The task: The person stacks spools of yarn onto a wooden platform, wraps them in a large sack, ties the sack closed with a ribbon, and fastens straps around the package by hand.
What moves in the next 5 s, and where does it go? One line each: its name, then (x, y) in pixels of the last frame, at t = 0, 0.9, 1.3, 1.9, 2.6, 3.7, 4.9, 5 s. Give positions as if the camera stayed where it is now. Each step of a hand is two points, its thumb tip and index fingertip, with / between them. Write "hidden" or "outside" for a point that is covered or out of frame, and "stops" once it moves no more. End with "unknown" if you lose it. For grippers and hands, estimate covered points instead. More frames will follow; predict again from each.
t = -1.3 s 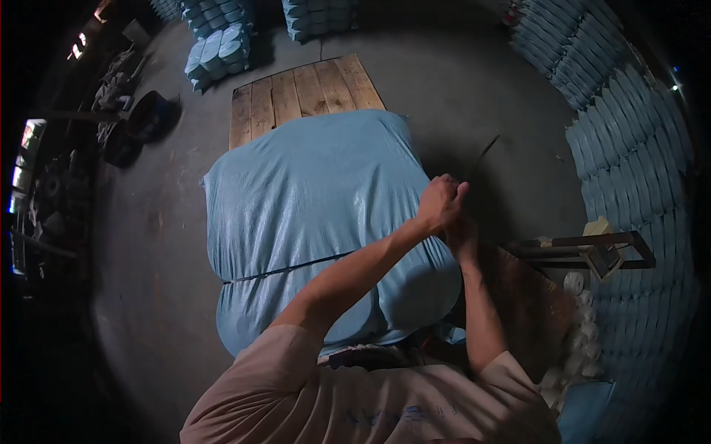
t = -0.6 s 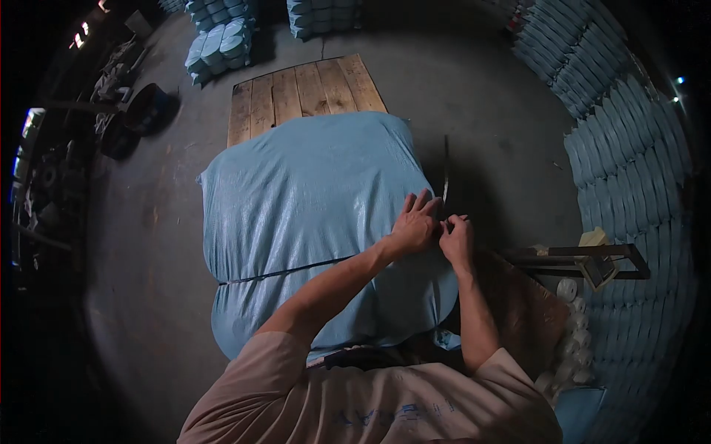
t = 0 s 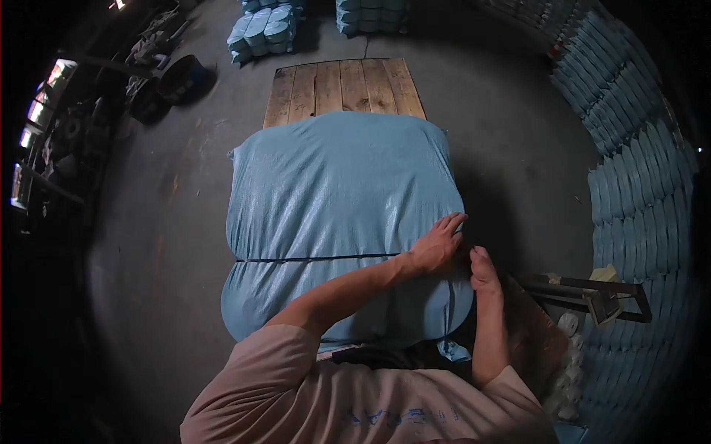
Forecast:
large blue sack package: (344, 228) (358, 227) (357, 235) (343, 230) (343, 223) stops
thin black strap: (339, 258) (355, 257) (362, 243) (350, 240) (351, 256) stops
thin black strap: hidden hidden hidden hidden (318, 404) (327, 108) (361, 160) (354, 165)
left hand: (460, 246)/(461, 237) (365, 117)/(349, 113) (339, 143)/(337, 129) (268, 260)/(246, 239) (326, 351)/(322, 372) (230, 155)/(237, 158) (439, 166)/(441, 162) (439, 156)/(438, 160)
right hand: (470, 245)/(460, 241) (458, 310)/(474, 298) (469, 319)/(480, 309) (381, 330)/(382, 324) (314, 426)/(312, 421) (446, 138)/(446, 144) (447, 143)/(444, 147) (453, 131)/(444, 138)

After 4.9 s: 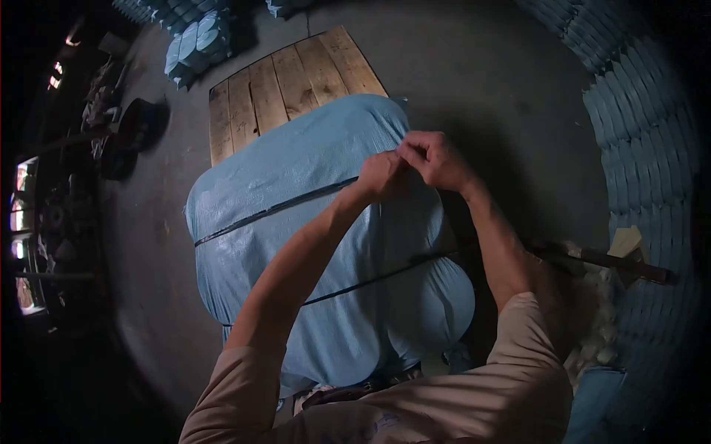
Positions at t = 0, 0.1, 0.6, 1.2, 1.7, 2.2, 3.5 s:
thin black strap: (306, 198) (304, 199) (296, 207) (285, 203) (284, 200) (293, 192) (299, 189)
left hand: (410, 165)/(412, 157) (407, 151)/(407, 155) (404, 140)/(407, 154) (427, 139)/(419, 153) (416, 168)/(413, 178) (415, 175)/(406, 183) (400, 144)/(398, 137)
right hand: (408, 144)/(407, 149) (414, 124)/(404, 134) (418, 160)/(420, 160) (428, 150)/(424, 153) (419, 134)/(424, 149) (408, 121)/(407, 131) (414, 142)/(404, 147)

